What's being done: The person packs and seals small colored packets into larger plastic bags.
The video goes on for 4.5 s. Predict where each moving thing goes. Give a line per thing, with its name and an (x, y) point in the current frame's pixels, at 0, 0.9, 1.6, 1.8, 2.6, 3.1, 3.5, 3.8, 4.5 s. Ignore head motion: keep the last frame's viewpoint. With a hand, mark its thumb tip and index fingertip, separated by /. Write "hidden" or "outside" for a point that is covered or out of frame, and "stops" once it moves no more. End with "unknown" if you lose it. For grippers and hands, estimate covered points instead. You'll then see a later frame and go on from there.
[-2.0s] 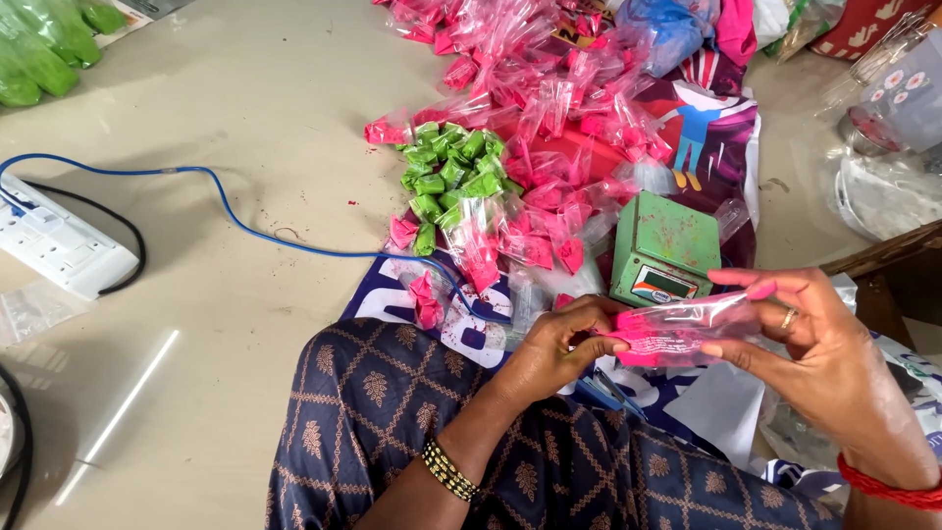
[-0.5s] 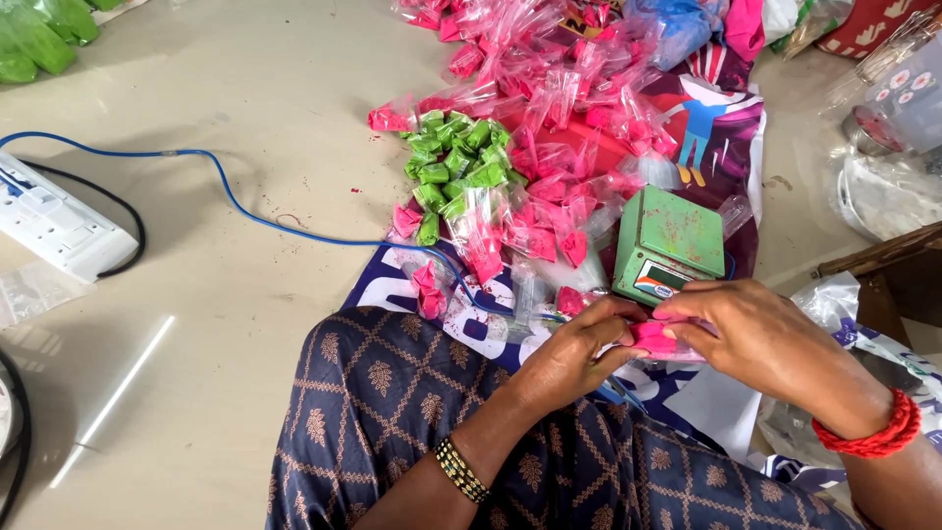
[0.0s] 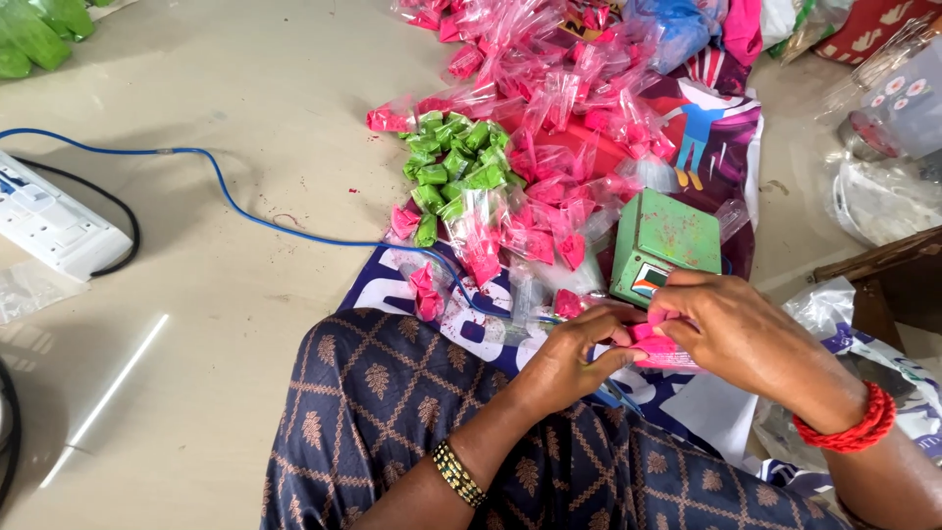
clear plastic bag with pink powder packet: (658, 344) (665, 352) (668, 334) (673, 323) (674, 325) (657, 336) (648, 339) stops
left hand: (642, 361)/(630, 345) (641, 363)/(645, 342) (629, 347)/(626, 334) (624, 337)/(620, 330) (625, 340)/(616, 333) (639, 351)/(635, 330) (637, 346)/(635, 333) (641, 348)/(637, 331) (635, 342)/(636, 331)
right hand: (661, 330)/(661, 316) (688, 329)/(667, 318) (696, 343)/(682, 320) (718, 353)/(704, 313) (704, 359)/(700, 306) (694, 335)/(688, 316) (680, 340)/(670, 322) (680, 342)/(669, 329) (671, 338)/(671, 325)

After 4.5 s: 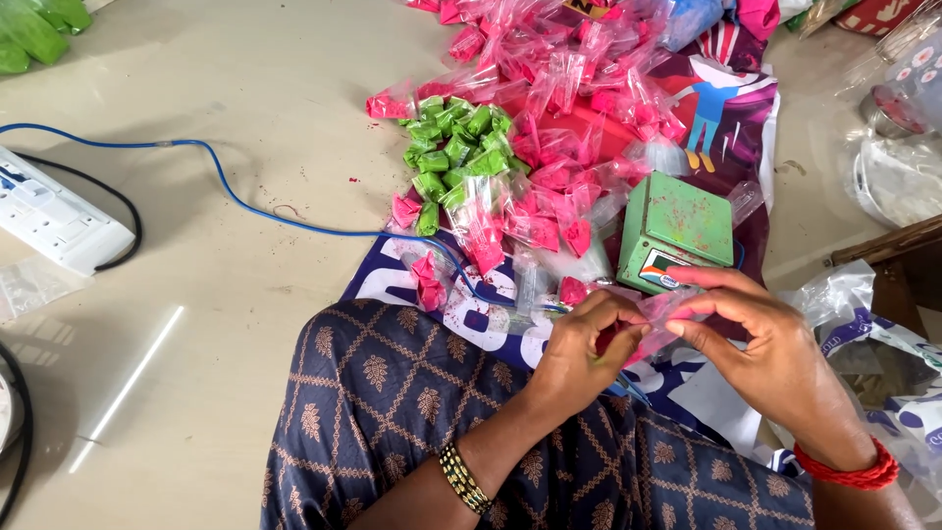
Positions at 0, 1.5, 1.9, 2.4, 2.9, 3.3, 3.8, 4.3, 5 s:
clear plastic bag with pink powder packet: (651, 327) (659, 352) (647, 369) (640, 327) (644, 329) (632, 342) (633, 329) (635, 331) (635, 340)
left hand: (640, 332)/(641, 321) (637, 346)/(646, 332) (642, 353)/(653, 338) (627, 323)/(621, 317) (625, 331)/(621, 317) (623, 336)/(624, 331) (622, 333)/(620, 316) (620, 338)/(613, 334) (623, 335)/(628, 322)
right hand: (677, 328)/(677, 314) (714, 340)/(694, 334) (692, 342)/(675, 333) (687, 331)/(678, 318) (676, 327)/(672, 317) (657, 342)/(654, 329) (656, 337)/(655, 324) (659, 339)/(657, 328) (658, 330)/(657, 320)

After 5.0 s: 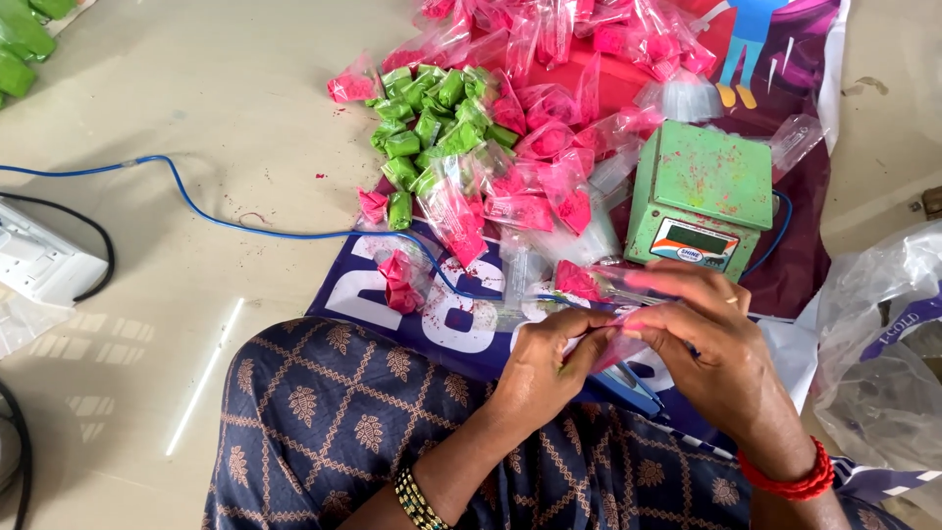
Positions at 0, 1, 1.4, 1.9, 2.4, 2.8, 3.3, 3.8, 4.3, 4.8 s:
clear plastic bag with pink powder packet: (614, 342) (627, 355) (706, 499) outside outside outside outside (660, 420) (632, 317) (623, 313)
left hand: (604, 333)/(610, 316) (620, 367)/(620, 347) (701, 472)/(698, 458) outside outside outside outside (629, 398)/(639, 384) (617, 323)/(625, 325) (613, 320)/(619, 323)
right hand: (638, 330)/(632, 320) (670, 329)/(673, 317) (754, 479)/(750, 439) outside outside outside outside outside/(711, 492) (626, 402)/(662, 362) (622, 351)/(632, 329)

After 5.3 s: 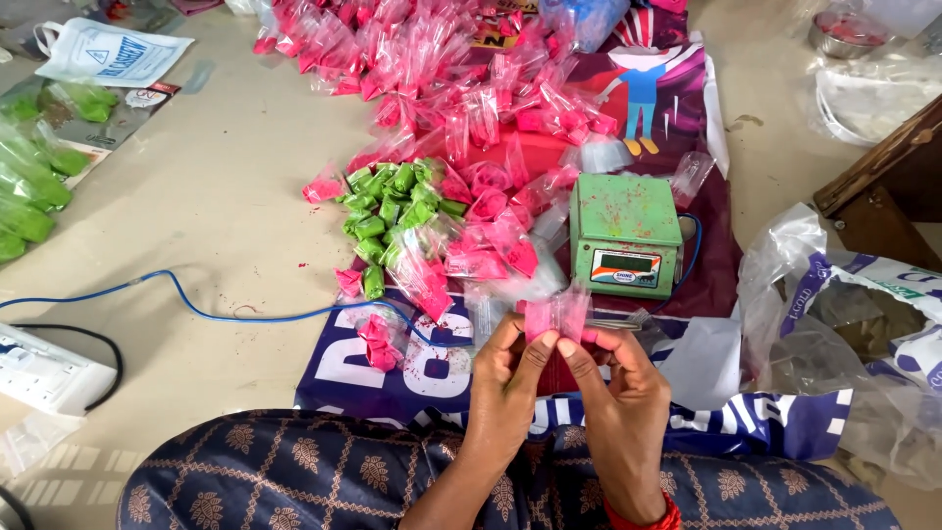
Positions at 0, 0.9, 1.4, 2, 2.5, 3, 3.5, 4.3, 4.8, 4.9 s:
clear plastic bag with pink powder packet: (555, 336) (549, 358) (558, 359) (549, 342) (554, 351) (542, 351) (528, 341) (535, 359) (532, 356) (528, 355)
left hand: (549, 335)/(554, 336) (538, 330)/(547, 314) (552, 339)/(562, 319) (547, 331)/(549, 321) (549, 333)/(555, 321) (539, 345)/(539, 347) (505, 328)/(523, 324) (511, 329)/(527, 326) (519, 326)/(536, 320) (513, 324)/(528, 319)
right hand: (565, 347)/(572, 331) (603, 344)/(605, 319) (576, 359)/(578, 342) (553, 367)/(565, 342) (580, 353)/(581, 341) (564, 360)/(565, 350) (573, 367)/(565, 345) (561, 374)/(555, 353) (563, 373)/(569, 355) (567, 374)/(555, 361)

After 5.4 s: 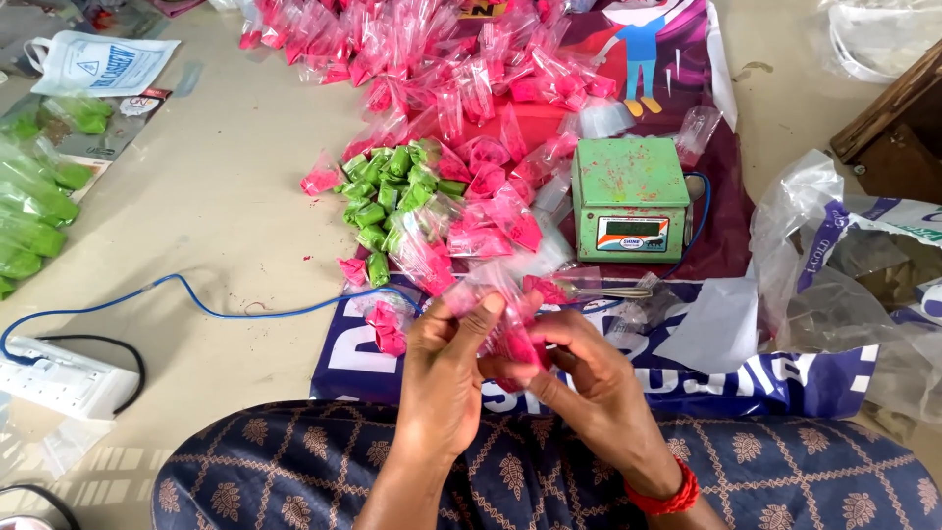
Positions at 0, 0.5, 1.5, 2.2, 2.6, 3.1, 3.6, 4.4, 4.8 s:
clear plastic bag with pink powder packet: (505, 324) (529, 327) (522, 296) (519, 305) (512, 311) (532, 342) (521, 322) (526, 331) (540, 357)
left hand: (487, 298)/(505, 280) (523, 326)/(540, 317) (460, 283)/(450, 266) (469, 287)/(465, 273) (494, 320)/(473, 280) (543, 350)/(541, 332) (516, 310)/(523, 311) (516, 319)/(520, 314) (527, 332)/(531, 311)
right hand: (527, 380)/(520, 333) (527, 335)/(537, 278) (528, 295)/(527, 291) (525, 300)/(523, 298) (532, 295)/(527, 288) (539, 316)/(535, 303) (529, 354)/(546, 325) (545, 335)/(548, 323) (566, 336)/(558, 315)

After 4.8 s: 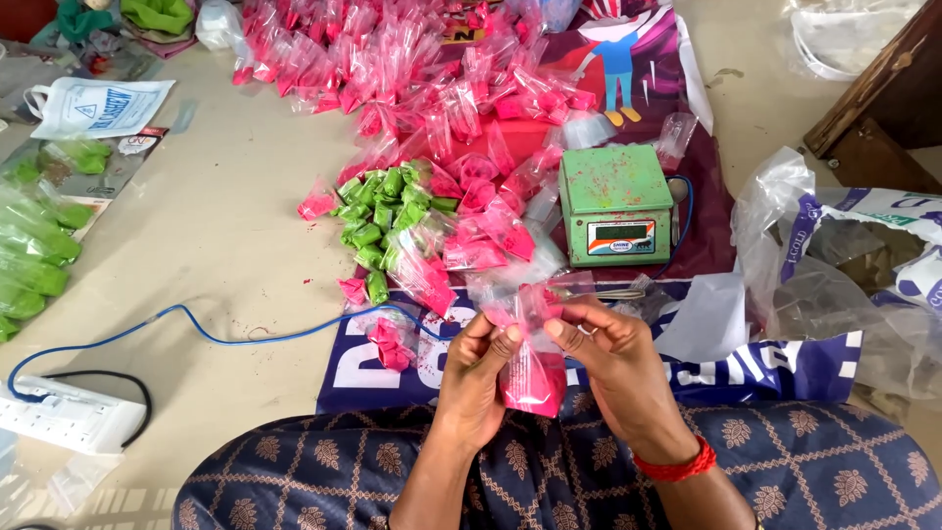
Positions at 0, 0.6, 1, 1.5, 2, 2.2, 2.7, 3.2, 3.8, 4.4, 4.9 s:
clear plastic bag with pink powder packet: (530, 353) (526, 345) (498, 341) (501, 329) (512, 326) (511, 326) (520, 337) (530, 341) (526, 336) (526, 343) (526, 354)
left hand: (516, 330)/(520, 310) (507, 322)/(510, 300) (476, 314)/(482, 283) (484, 309)/(485, 290) (496, 312)/(497, 296) (497, 313)/(500, 296) (511, 325)/(518, 307) (533, 329)/(536, 323) (526, 325)/(531, 325) (523, 322)/(530, 321) (525, 331)/(529, 317)
right hand: (552, 331)/(544, 312) (559, 324)/(547, 306) (540, 355)/(531, 338) (536, 340)/(537, 326) (540, 334)/(537, 327) (536, 339)/(533, 327) (528, 341)/(542, 314) (547, 333)/(550, 311) (539, 337)/(542, 318) (542, 331)/(551, 302) (534, 337)/(540, 319)

